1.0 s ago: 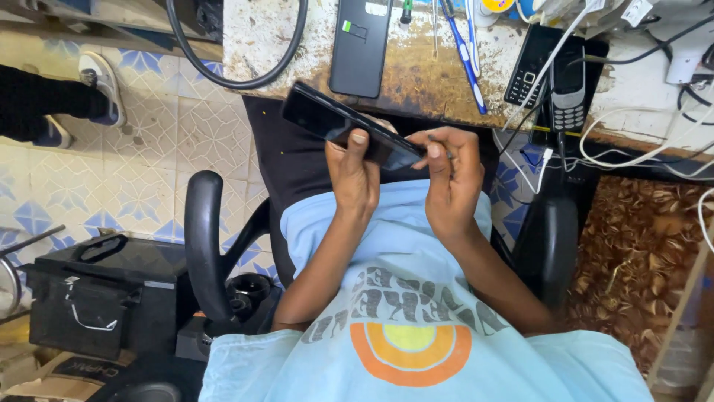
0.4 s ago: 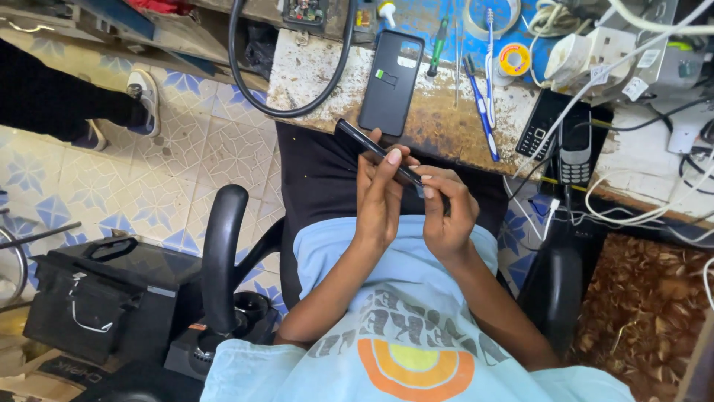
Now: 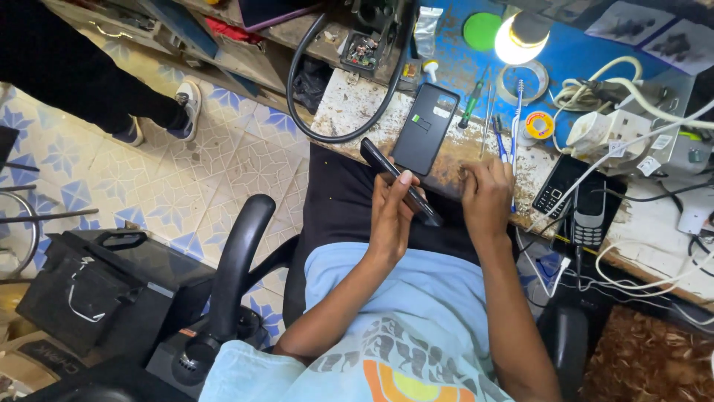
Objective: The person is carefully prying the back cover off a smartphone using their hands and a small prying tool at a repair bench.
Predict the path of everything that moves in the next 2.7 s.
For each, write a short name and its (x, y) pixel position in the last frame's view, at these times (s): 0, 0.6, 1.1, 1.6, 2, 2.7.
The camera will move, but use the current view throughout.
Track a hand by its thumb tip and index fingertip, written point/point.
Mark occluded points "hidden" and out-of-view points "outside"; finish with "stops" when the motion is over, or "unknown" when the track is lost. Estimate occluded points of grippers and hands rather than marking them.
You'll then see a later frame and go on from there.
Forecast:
left hand: (405, 173)/(401, 173) (405, 174)/(391, 171) (407, 174)/(392, 170) (421, 180)/(398, 167) (430, 184)/(396, 153) (441, 197)/(412, 163)
right hand: (469, 171)/(466, 168) (441, 208)/(427, 199) (437, 218)/(429, 203) (448, 219)/(437, 194) (451, 219)/(441, 195) (447, 213)/(434, 196)

